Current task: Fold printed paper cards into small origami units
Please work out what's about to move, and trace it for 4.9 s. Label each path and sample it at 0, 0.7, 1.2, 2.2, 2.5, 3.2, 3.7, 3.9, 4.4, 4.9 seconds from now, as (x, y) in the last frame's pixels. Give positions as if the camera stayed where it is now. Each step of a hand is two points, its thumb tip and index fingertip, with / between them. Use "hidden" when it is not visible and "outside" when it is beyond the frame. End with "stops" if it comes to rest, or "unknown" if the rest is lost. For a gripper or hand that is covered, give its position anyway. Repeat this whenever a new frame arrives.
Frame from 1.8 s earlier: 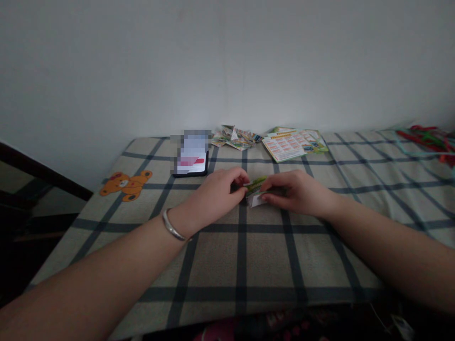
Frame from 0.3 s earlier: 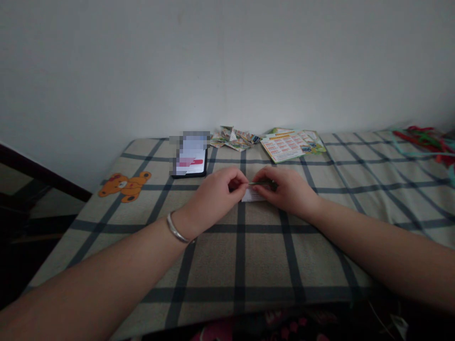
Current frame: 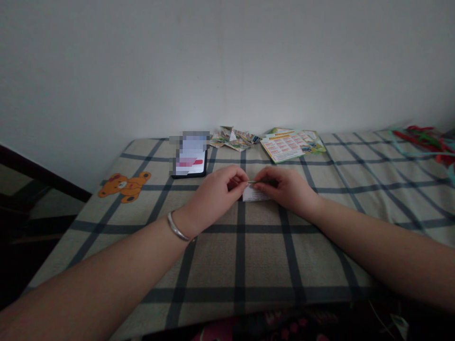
small folded green and white printed paper card: (255, 191) (258, 187) (251, 184) (250, 186) (251, 190) (252, 192) (252, 192) (252, 193) (247, 194) (246, 195)
left hand: (247, 185)/(248, 184) (248, 182)/(248, 177) (243, 174)/(241, 171) (237, 177)/(238, 175) (237, 184)/(238, 185) (238, 184)/(239, 187) (238, 191)/(242, 195) (235, 194)/(241, 194) (229, 197)/(238, 200) (227, 202)/(238, 209)
right hand: (256, 186)/(256, 186) (258, 181)/(257, 180) (257, 182)/(258, 174) (256, 181)/(261, 181) (258, 184)/(260, 184) (257, 185)/(258, 186) (257, 185)/(261, 187) (258, 184)/(261, 186) (252, 206)/(242, 204) (251, 209)/(243, 207)

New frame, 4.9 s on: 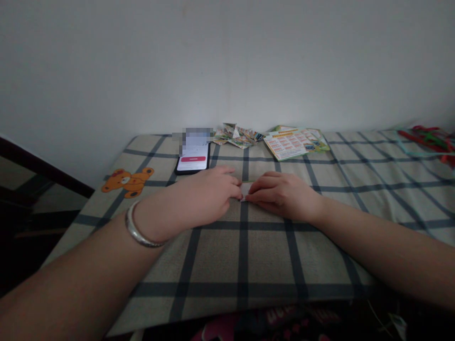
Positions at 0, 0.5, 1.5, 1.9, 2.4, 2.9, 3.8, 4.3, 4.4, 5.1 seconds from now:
left hand: (231, 198)/(241, 206) (228, 206)/(246, 208) (229, 206)/(238, 209) (233, 204)/(238, 208) (233, 204)/(239, 206) (235, 204)/(242, 204) (237, 203)/(241, 206) (234, 200)/(241, 208) (234, 200)/(241, 208) (245, 190)/(250, 188)
right hand: (255, 205)/(246, 204) (258, 205)/(247, 203) (262, 210)/(247, 204) (262, 207)/(245, 203) (260, 204)/(246, 204) (267, 201)/(252, 204) (285, 194)/(266, 204) (284, 196)/(273, 205) (282, 195)/(273, 204) (262, 199)/(263, 189)

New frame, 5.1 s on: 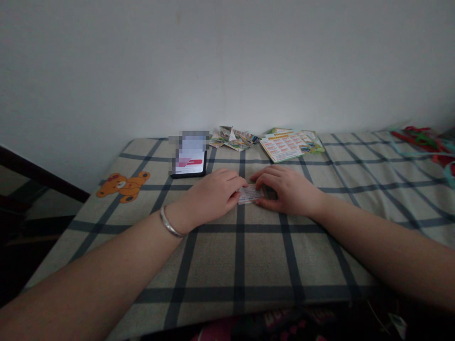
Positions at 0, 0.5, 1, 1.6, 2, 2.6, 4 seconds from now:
left hand: (240, 193)/(245, 191) (239, 191)/(239, 183) (241, 186)/(244, 186) (239, 180)/(245, 179) (234, 178)/(243, 178) (235, 176)/(243, 177) (240, 206)/(245, 209)
right hand: (257, 202)/(258, 191) (257, 199)/(249, 181) (258, 190)/(251, 180) (262, 188)/(256, 187) (260, 197)/(253, 197) (255, 216)/(240, 207) (263, 207)/(257, 211)

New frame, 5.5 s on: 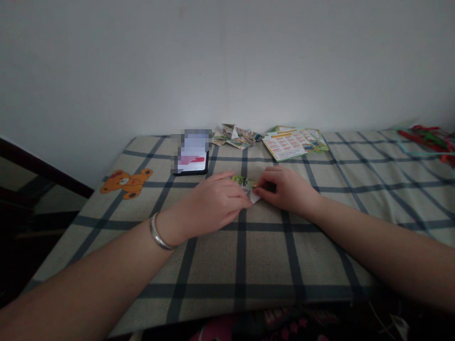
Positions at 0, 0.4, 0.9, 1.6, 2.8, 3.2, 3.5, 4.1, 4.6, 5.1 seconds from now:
left hand: (242, 208)/(252, 209) (241, 209)/(251, 208) (245, 211)/(250, 207) (241, 204)/(247, 203) (239, 207)/(241, 206) stops
right hand: (257, 190)/(262, 192) (256, 189)/(261, 191) (258, 194)/(256, 193) (255, 194)/(250, 193) (255, 201)/(251, 202) (256, 200)/(250, 201) (262, 199)/(258, 199) (265, 196)/(264, 197) (269, 193)/(269, 196) (274, 188)/(273, 192)

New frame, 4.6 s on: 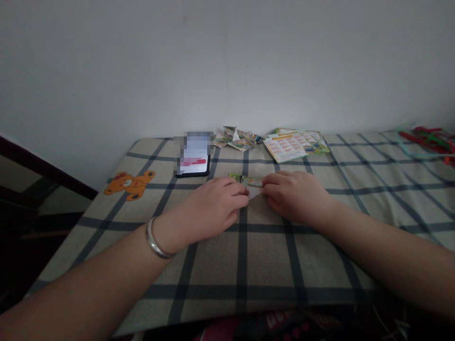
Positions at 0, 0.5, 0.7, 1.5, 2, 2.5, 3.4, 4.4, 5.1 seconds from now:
left hand: (237, 208)/(243, 210) (239, 208)/(244, 208) (241, 206)/(245, 208) (243, 205)/(249, 201) (244, 202)/(238, 201) (239, 196)/(240, 197) (237, 190)/(240, 192) (234, 189)/(245, 174) (240, 197)/(247, 193)
right hand: (270, 195)/(270, 197) (275, 190)/(274, 194) (273, 189)/(273, 192) (269, 191)/(269, 194) (256, 198)/(258, 197) (259, 192)/(257, 192) (260, 194)/(254, 189) (257, 191)/(256, 171) (257, 193)/(251, 185)

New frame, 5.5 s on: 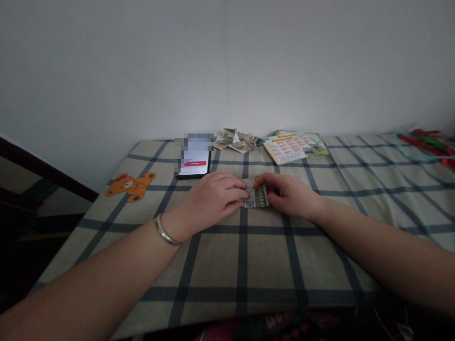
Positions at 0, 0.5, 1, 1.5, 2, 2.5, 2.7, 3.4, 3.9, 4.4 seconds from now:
left hand: (242, 203)/(248, 198) (241, 202)/(246, 198) (242, 205)/(245, 205) (241, 207)/(248, 210) (242, 209)/(250, 209) (242, 208)/(253, 206) (242, 209)/(253, 206) (241, 209)/(254, 202) (240, 212)/(253, 203) (244, 210)/(249, 205)
right hand: (269, 196)/(253, 190) (268, 202)/(257, 202) (267, 205)/(258, 205) (262, 199)/(260, 200) (257, 193)/(259, 195) (257, 194)/(257, 192) (258, 199)/(255, 195) (258, 195)/(253, 193) (259, 195)/(252, 193) (260, 199)/(256, 201)

